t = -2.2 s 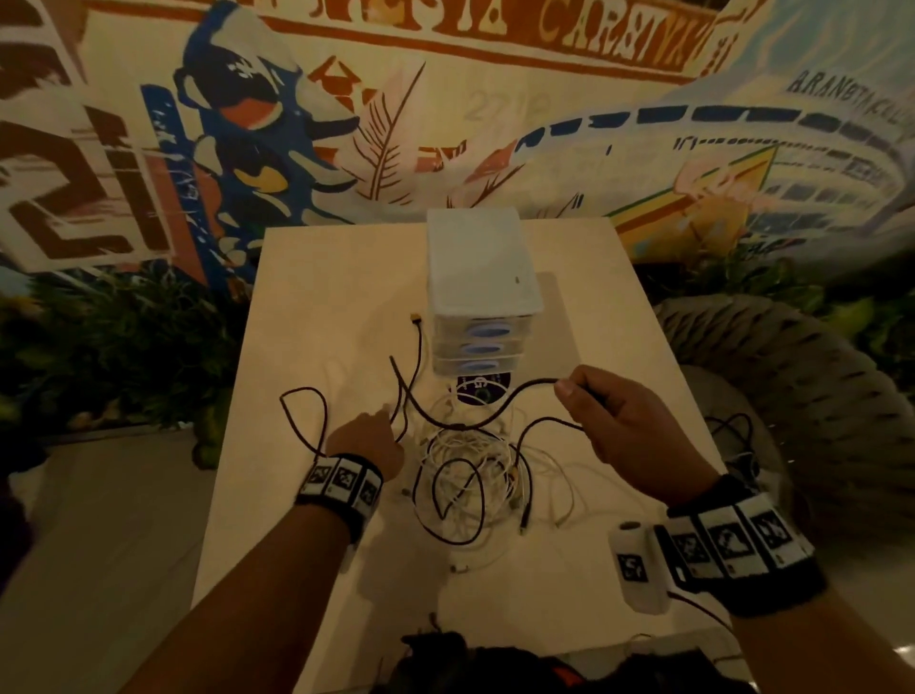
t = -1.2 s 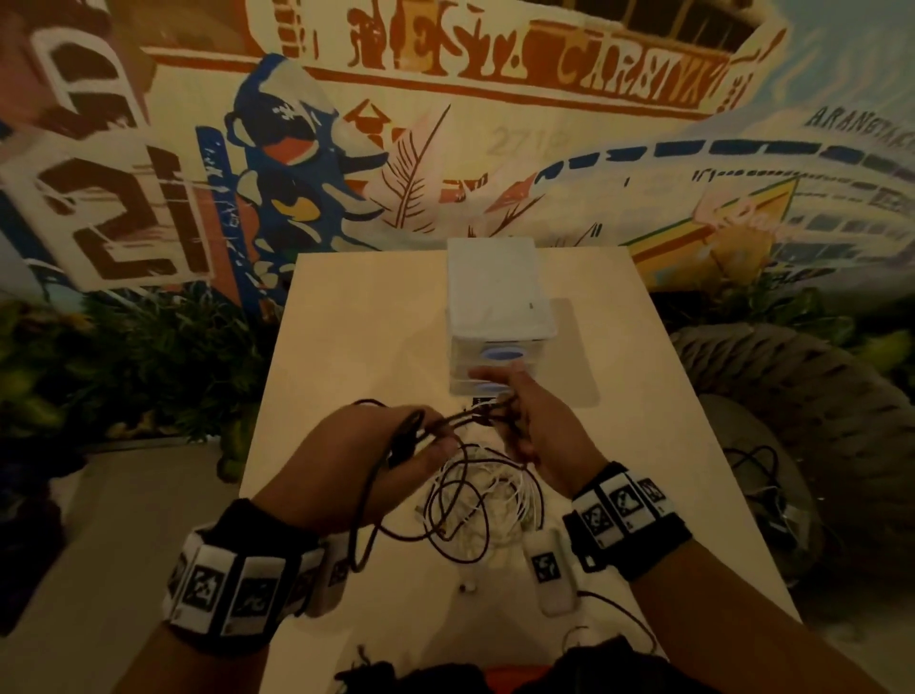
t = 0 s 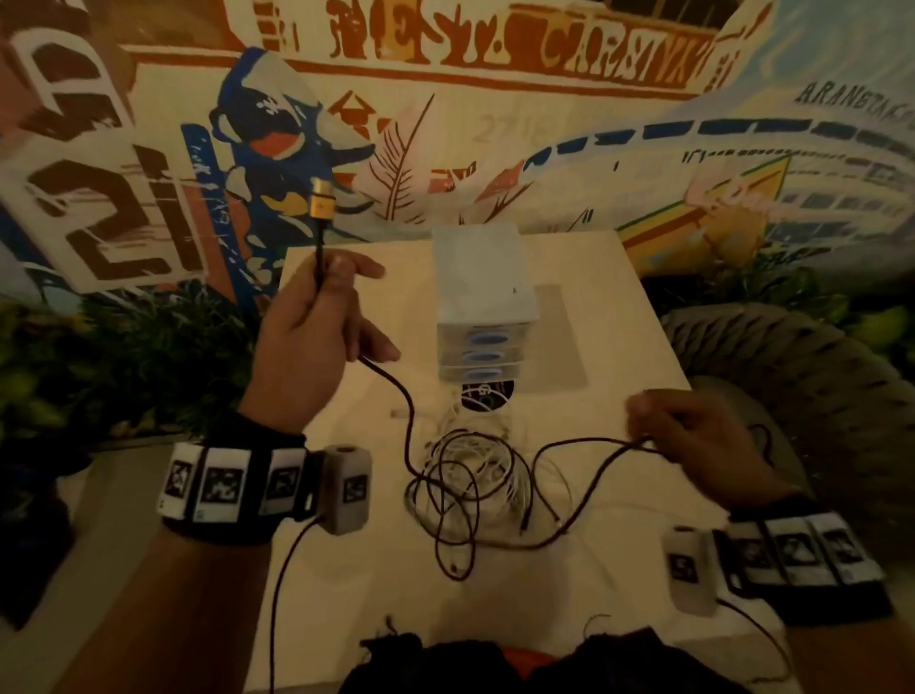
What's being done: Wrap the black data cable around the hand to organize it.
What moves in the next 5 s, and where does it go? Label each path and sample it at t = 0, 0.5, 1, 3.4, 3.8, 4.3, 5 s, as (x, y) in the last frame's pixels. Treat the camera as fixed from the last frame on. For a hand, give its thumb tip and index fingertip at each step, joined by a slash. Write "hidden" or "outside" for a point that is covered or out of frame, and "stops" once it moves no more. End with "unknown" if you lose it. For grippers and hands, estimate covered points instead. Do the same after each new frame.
black cable with yellow connectors: (450, 508) (469, 540) (415, 524) (421, 566) (376, 519) (445, 513) (447, 513)
left hand: (339, 265)/(378, 276) (287, 255)/(326, 277) (300, 298)/(336, 315) (443, 394)/(421, 406) (419, 423)/(403, 435) (319, 272)/(353, 290) (470, 374)/(487, 371)
right hand: (619, 393)/(629, 432) (749, 597)/(760, 636) (497, 515)/(492, 446) (423, 420)/(421, 433) (507, 471)/(513, 503) outside (519, 380)/(502, 340)

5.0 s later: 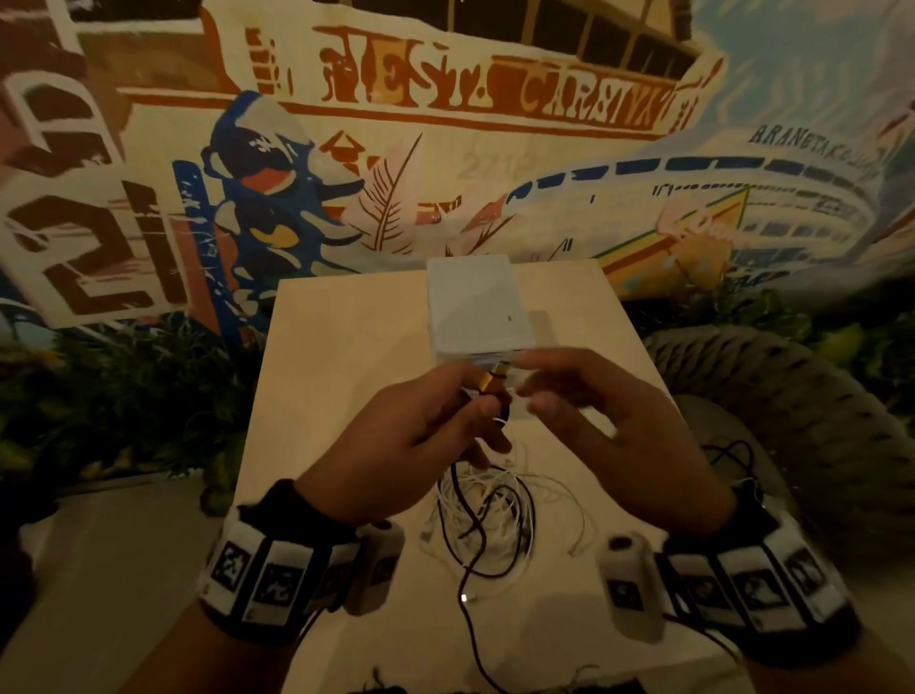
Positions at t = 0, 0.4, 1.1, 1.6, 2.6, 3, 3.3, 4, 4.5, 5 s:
black cable with yellow connectors: (475, 537) (454, 576) (432, 510) (445, 577) (450, 610) (451, 604) (453, 595) (458, 589) (436, 609) (424, 609)
thin black data cable: (489, 522) (489, 522) (489, 522) (489, 522) (494, 510) (499, 502) (502, 497) (508, 478) (504, 471) (499, 516)
left hand: (490, 401)/(504, 398) (462, 426)/(473, 417) (303, 323)/(337, 360) (410, 397)/(417, 440) (494, 507)/(480, 505) (481, 489)/(483, 502) (475, 474)/(476, 485) (464, 463)/(474, 473) (470, 514)/(465, 497) (444, 489)/(403, 482)
right hand: (540, 405)/(521, 369) (447, 398)/(448, 381) (531, 602)/(532, 629) (523, 501)/(522, 469) (518, 509)/(508, 487) (528, 526)/(532, 518) (524, 514)/(521, 482) (519, 507)/(512, 521) (521, 473)/(510, 481) (528, 562)/(528, 570)

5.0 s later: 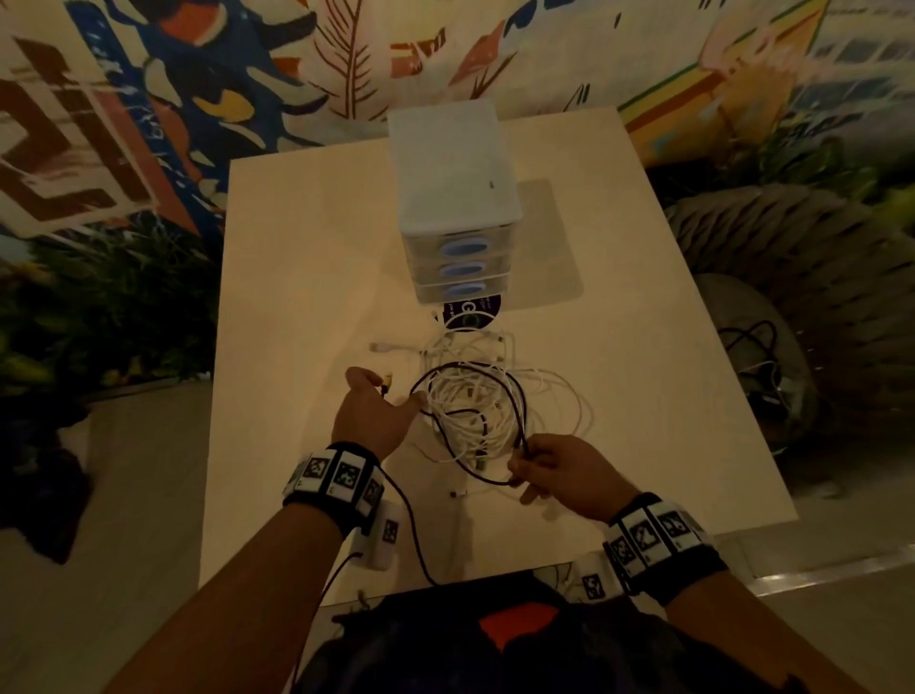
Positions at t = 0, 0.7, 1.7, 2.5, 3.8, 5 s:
black cable with yellow connectors: (406, 504) (406, 483) (397, 514) (398, 506) (401, 481) (385, 485)
thin black data cable: (479, 415) (441, 389) (497, 369) (493, 426) (425, 385) (433, 398)
tangle of white cables: (469, 403) (467, 390) (470, 402) (470, 402) (448, 410) (449, 401)
left hand: (422, 389)/(379, 383) (419, 359)/(417, 366) (414, 410)/(407, 417) (424, 386)/(421, 402) (421, 340)/(421, 361) (396, 350)/(401, 356)
right hand: (511, 460)/(511, 466) (458, 432)/(455, 406) (644, 381)/(630, 404) (573, 511)/(574, 527) (409, 392)/(419, 397) (438, 423)/(446, 426)

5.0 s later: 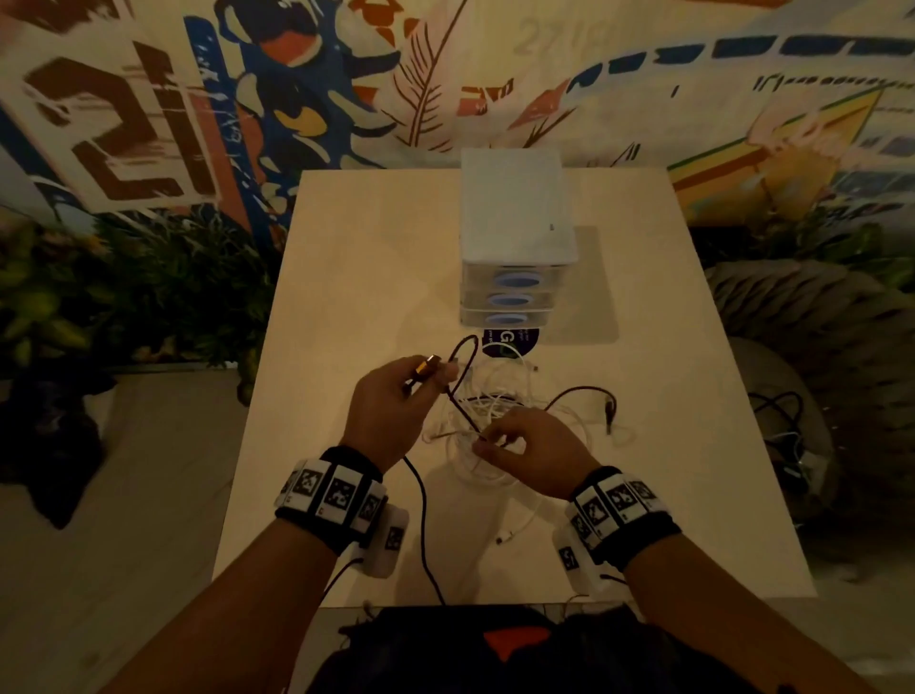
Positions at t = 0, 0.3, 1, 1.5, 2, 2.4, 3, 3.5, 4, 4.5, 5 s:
black cable with yellow connectors: (423, 494) (427, 489) (412, 528) (392, 523) (423, 506) (426, 491) (423, 485) (408, 483) (379, 502) (399, 510) (400, 525)
thin black data cable: (475, 418) (467, 399) (507, 361) (567, 348) (508, 346) (446, 357) (442, 368) (400, 365) (394, 373) (393, 365) (408, 359)
left hand: (451, 367)/(453, 373) (458, 364)/(458, 379) (452, 448)/(448, 452) (427, 452)/(426, 435) (501, 415)/(487, 410) (476, 365)/(474, 386) (427, 325)/(431, 354) (373, 311)/(392, 360) (386, 357)/(370, 395) (436, 382)/(443, 377) (431, 404)/(423, 402)
right hand: (474, 443)/(480, 447) (466, 424)/(456, 419) (554, 325)/(536, 336) (648, 324)/(623, 322) (530, 338)/(508, 341) (482, 420)/(472, 411) (531, 392)/(523, 384) (505, 461)/(502, 451) (489, 399)/(477, 400) (483, 392)/(476, 392) (500, 392)/(501, 391)

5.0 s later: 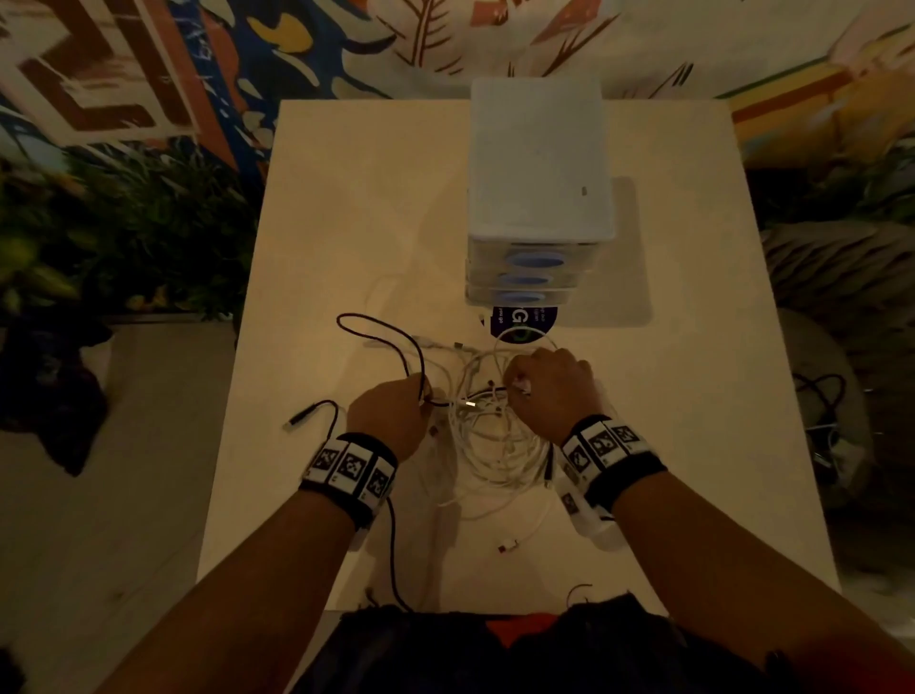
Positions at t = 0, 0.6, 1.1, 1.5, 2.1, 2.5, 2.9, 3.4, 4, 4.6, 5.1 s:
black cable with yellow connectors: (393, 529) (394, 530) (398, 522) (399, 513) (413, 515) (416, 517) (408, 517) (414, 519) (383, 527) (409, 504) (415, 514)
thin black data cable: (405, 343) (390, 368) (388, 371) (418, 332) (447, 349) (440, 357) (447, 375) (451, 366) (462, 400) (516, 381) (512, 401)
tangle of white cables: (497, 422) (502, 430) (503, 436) (506, 432) (499, 450) (498, 460) stops
left hand: (430, 395)/(422, 391) (436, 381)/(429, 381) (445, 389)/(443, 388) (434, 375)/(421, 367) (483, 382)/(487, 351) (483, 388)/(490, 374) (482, 403)/(474, 390) (484, 398)/(489, 390) (437, 385)/(402, 367) (484, 386)/(471, 388) (504, 387)/(496, 387)
right hand: (509, 386)/(511, 382) (519, 390)/(512, 389) (485, 396)/(484, 387) (506, 376)/(520, 381) (499, 380)/(502, 380) (483, 397)/(508, 402) (496, 403)/(512, 402) (484, 417)/(492, 403) (556, 368)/(549, 388) (582, 362)/(582, 393) (504, 387)/(514, 389)

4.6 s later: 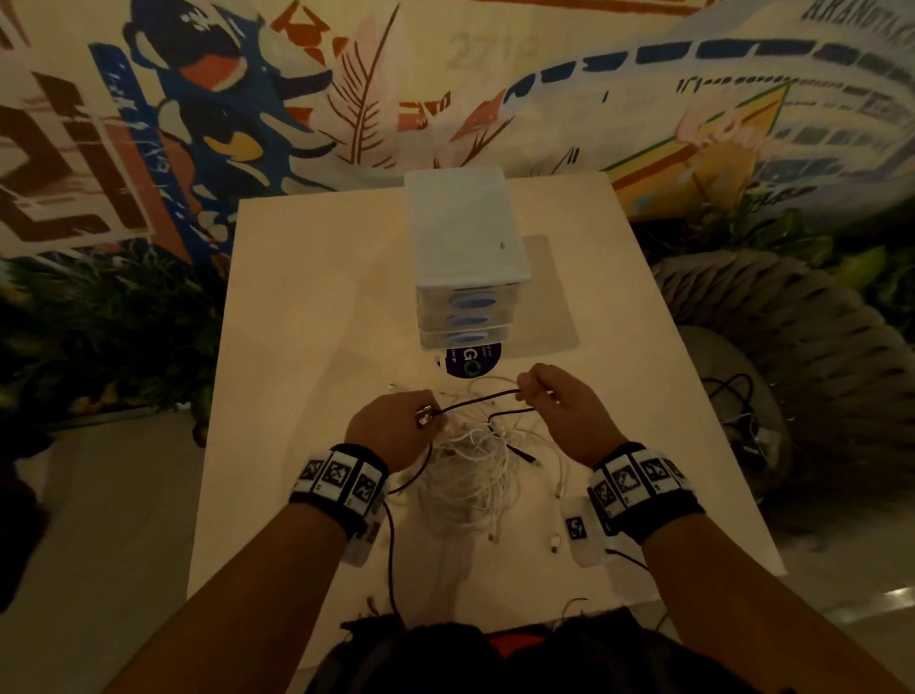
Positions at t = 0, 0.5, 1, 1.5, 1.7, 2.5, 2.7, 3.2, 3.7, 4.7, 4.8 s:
thin black data cable: (472, 402) (470, 419) (481, 387) (462, 429) (471, 438) (479, 435) (474, 441) (465, 466) (483, 451) (500, 393) (495, 407)
left hand: (445, 413)/(435, 418) (462, 408)/(456, 411) (436, 418)/(435, 421) (448, 417)/(448, 417) (443, 424)/(445, 417) (441, 413)/(440, 413) (448, 422)/(443, 416) (443, 423)/(439, 420) (434, 415)/(418, 371) (433, 386)/(448, 385) (448, 396)/(462, 389)
right hand: (520, 374)/(525, 401) (461, 405)/(471, 408) (535, 336)/(538, 358) (449, 408)/(470, 424) (462, 399)/(493, 423) (545, 454)/(536, 446) (474, 452)/(482, 435) (462, 420)/(469, 427) (510, 421)/(540, 445) (538, 401)/(528, 374) (508, 429)/(489, 362)

